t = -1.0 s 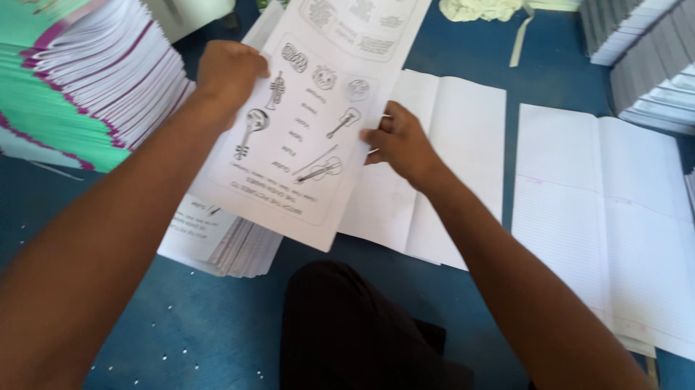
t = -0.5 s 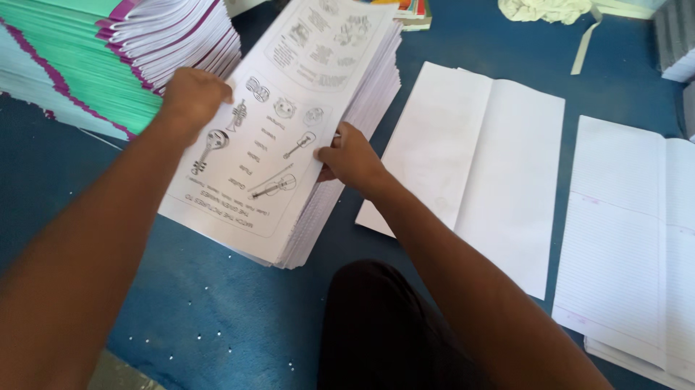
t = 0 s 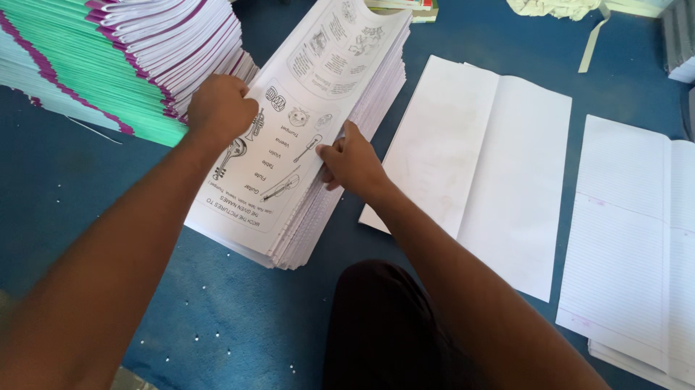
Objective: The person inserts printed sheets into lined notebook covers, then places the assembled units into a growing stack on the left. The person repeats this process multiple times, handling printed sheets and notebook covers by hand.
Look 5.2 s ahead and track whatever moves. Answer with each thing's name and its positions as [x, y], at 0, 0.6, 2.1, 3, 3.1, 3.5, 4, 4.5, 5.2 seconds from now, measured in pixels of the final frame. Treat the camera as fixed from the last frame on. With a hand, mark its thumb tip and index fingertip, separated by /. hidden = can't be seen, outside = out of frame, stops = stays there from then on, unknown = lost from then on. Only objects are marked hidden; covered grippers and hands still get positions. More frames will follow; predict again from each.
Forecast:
left hand: [247, 105]/[241, 101] [244, 109]/[243, 80] [520, 260]/[517, 245] [511, 275]/[512, 262] [511, 275]/[512, 262] [514, 271]/[517, 258] [419, 91]/[434, 83] [345, 108]/[349, 99] [344, 90]/[348, 81]
right hand: [319, 146]/[336, 133] [321, 154]/[360, 127] [584, 311]/[592, 288] [607, 321]/[603, 311] [607, 322]/[602, 312] [599, 323]/[600, 322] [560, 253]/[558, 254] [429, 145]/[426, 146] [357, 92]/[369, 66]

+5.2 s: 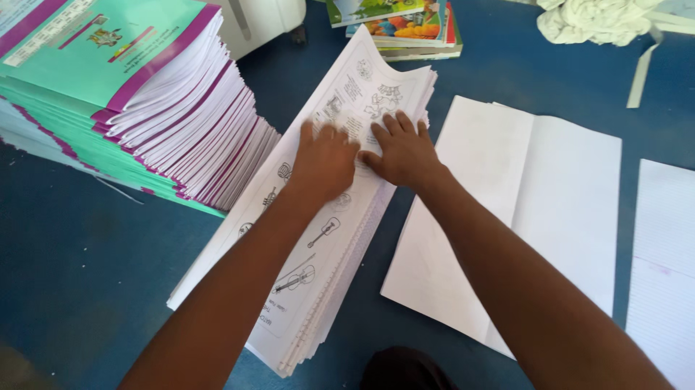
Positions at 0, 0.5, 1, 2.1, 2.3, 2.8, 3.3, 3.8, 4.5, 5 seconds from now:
folded printed sheet set with musical instrument drawings: [313, 180] [322, 172] [323, 174] [325, 174] [327, 174] [323, 172] [321, 169] [319, 167] [318, 166] [316, 177]
left hand: [348, 157]/[353, 146] [349, 100]/[340, 65] [350, 107]/[342, 73] [352, 108]/[336, 77] [352, 106]/[334, 74] [337, 129]/[328, 92] [310, 154]/[297, 116] [310, 155]/[297, 117] [268, 170]/[263, 159] [283, 169]/[263, 138]
right hand: [363, 155]/[376, 124] [362, 151]/[377, 120] [363, 124]/[386, 97] [372, 122]/[402, 94] [374, 123]/[402, 94] [374, 125]/[404, 95] [373, 123]/[404, 95] [336, 183]/[378, 145] [339, 213]/[395, 199] [382, 218]/[412, 205]

